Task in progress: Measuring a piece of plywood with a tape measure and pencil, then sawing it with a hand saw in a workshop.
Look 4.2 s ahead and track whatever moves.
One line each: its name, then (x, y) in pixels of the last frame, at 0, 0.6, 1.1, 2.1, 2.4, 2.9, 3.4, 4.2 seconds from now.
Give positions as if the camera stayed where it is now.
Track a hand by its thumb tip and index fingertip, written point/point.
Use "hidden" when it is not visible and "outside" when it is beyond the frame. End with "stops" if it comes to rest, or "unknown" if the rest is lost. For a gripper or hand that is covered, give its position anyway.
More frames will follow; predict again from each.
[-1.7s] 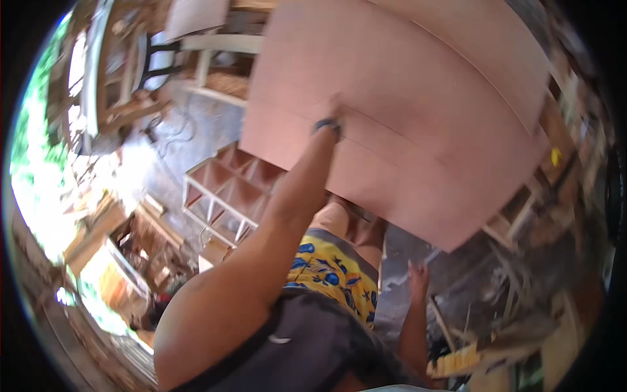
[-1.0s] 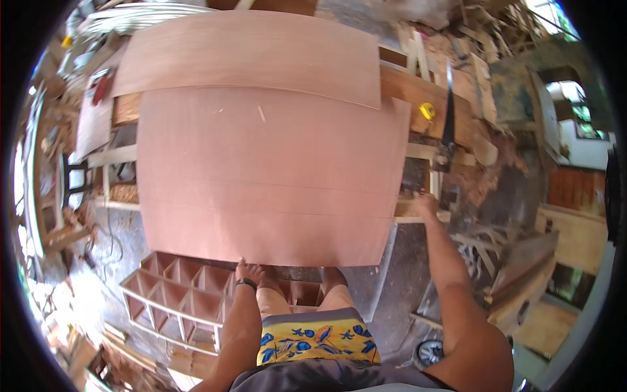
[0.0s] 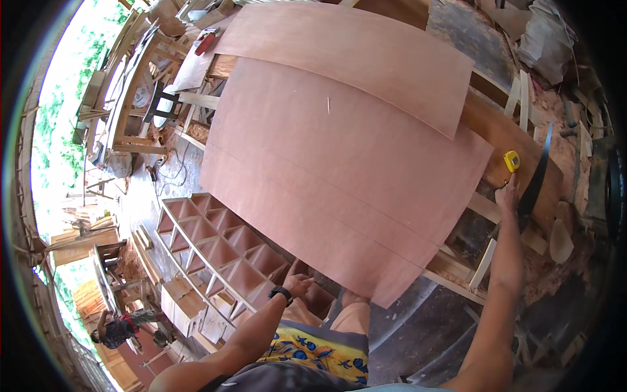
yellow tape measure: (511, 161) (500, 151) (495, 157) (326, 283) (279, 227) (335, 253) (448, 196) (345, 53)
left hand: (313, 279)/(310, 277) (304, 279)/(302, 279) (322, 278)/(319, 278) (353, 244)/(355, 258) (335, 214)/(348, 223) (257, 140)/(266, 144) (221, 90)/(230, 95) (267, 268)/(269, 274)
right hand: (501, 187)/(514, 170) (490, 159)/(501, 140) (484, 157)/(491, 146) (343, 265)/(354, 249) (324, 234)/(332, 218) (377, 278)/(388, 257) (461, 240)/(465, 217) (377, 102)/(380, 92)

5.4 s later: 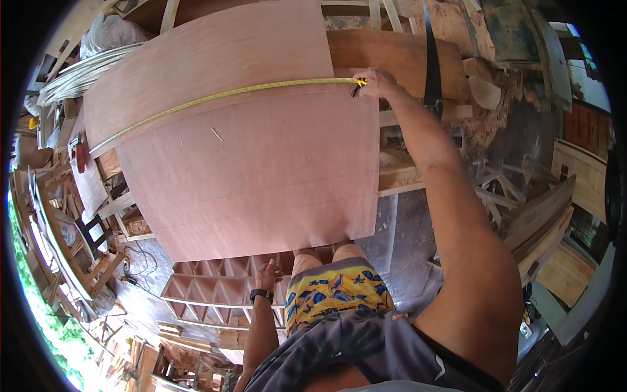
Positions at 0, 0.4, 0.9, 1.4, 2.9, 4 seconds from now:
yellow tape measure: (362, 82) (345, 103) (333, 164) (368, 209) (504, 219) (508, 214)
left hand: (271, 259)/(276, 262) (276, 258)/(280, 262) (282, 261)/(287, 263) (285, 273)/(290, 273) (310, 255)/(310, 250) (344, 236)/(342, 231)
right hand: (363, 94)/(355, 77) (335, 114)/(342, 104) (321, 176)/(331, 166) (355, 218)/(363, 205) (500, 216)/(497, 218) (521, 210)/(519, 212)

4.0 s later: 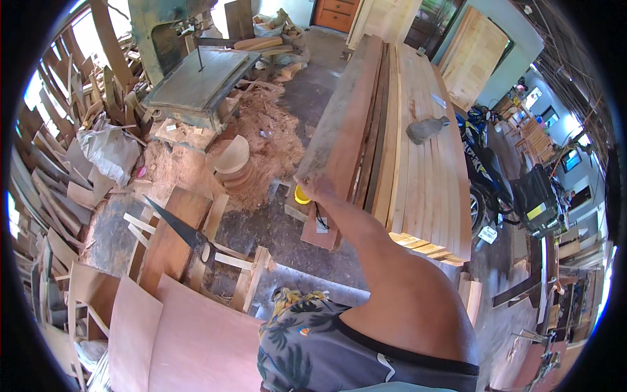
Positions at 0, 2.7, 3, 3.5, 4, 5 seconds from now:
hand saw with wooden handle: (186, 232) (183, 217) (173, 241) (123, 367) outside outside
left hand: (267, 351)/(269, 348) (255, 370)/(262, 372) (261, 351)/(271, 355) (259, 354)/(265, 353) outside outside
right hand: (297, 179)/(312, 172) (203, 206)/(203, 205) (213, 210)/(210, 204) (147, 328)/(140, 321) outside outside

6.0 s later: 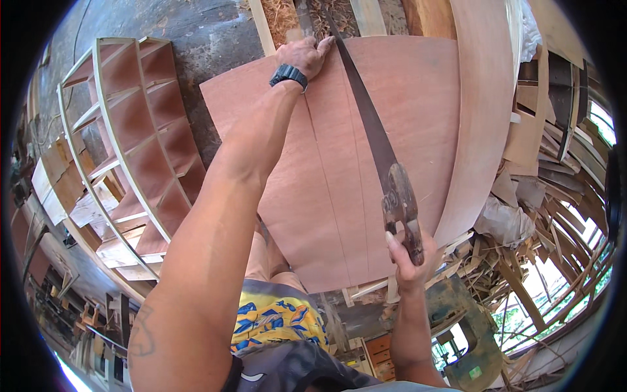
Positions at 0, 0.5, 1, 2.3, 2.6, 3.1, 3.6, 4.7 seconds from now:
hand saw with wooden handle: (383, 157) (391, 175) (379, 139) (395, 198) (363, 76) (373, 121) (391, 189) (387, 191)
left hand: (336, 39)/(315, 49) (325, 37)/(314, 49) (327, 36)/(315, 49) (323, 33)/(313, 43) (329, 32)/(318, 41) (328, 33)/(317, 42) (326, 36)/(315, 41) (326, 31)/(324, 33)
right hand: (391, 235)/(396, 227) (395, 253)/(404, 230) (384, 219)/(398, 188) (393, 271)/(411, 241) (373, 148)/(376, 140) (378, 188)/(385, 171) (392, 261)/(406, 233) (389, 267)/(404, 240)

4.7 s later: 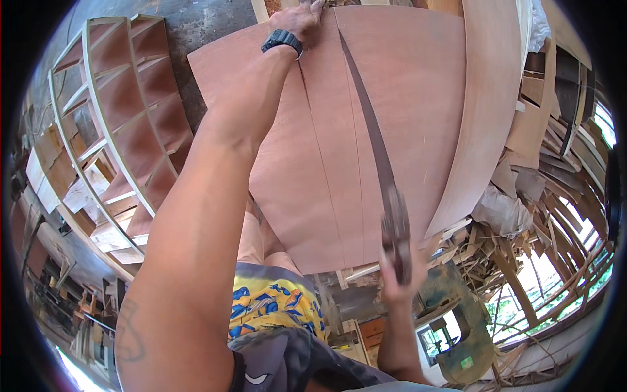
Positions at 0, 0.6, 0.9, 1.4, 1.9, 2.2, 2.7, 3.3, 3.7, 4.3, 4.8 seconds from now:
hand saw with wooden handle: (383, 167) (365, 112) (370, 131) (388, 208) (358, 70) (361, 7) (356, 11) (375, 35) (391, 184) (397, 182) (374, 80)
left hand: (320, 1)/(318, 3) (316, 2)/(316, 2) outside/(314, 6) (318, 2)/(315, 4) (327, 0)/(312, 12) outside (322, 67)/(319, 9) unknown
right hand: (384, 250)/(400, 220) (371, 194)/(383, 172) (376, 212)/(382, 197) (387, 277)/(392, 263) (367, 127)/(375, 107) (369, 63)/(381, 44) (344, 58)/(359, 42) (374, 95)/(381, 102) (386, 270)/(399, 241) (387, 261)/(403, 235) (378, 165)/(385, 157)

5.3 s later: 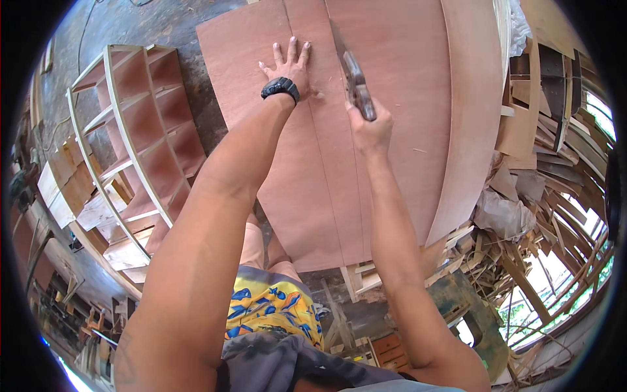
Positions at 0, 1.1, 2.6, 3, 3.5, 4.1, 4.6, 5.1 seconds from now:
hand saw with wooden handle: (350, 67) (370, 157) (355, 97) (382, 191) (385, 209) (383, 201) (363, 139) (357, 94)
right hand: (349, 113)/(357, 118) (375, 228)/(381, 216) (360, 156)/(366, 150) (386, 257)/(391, 242) (385, 268)/(390, 255) (386, 263)/(392, 248) (371, 198)/(377, 192) (361, 141)/(367, 145)

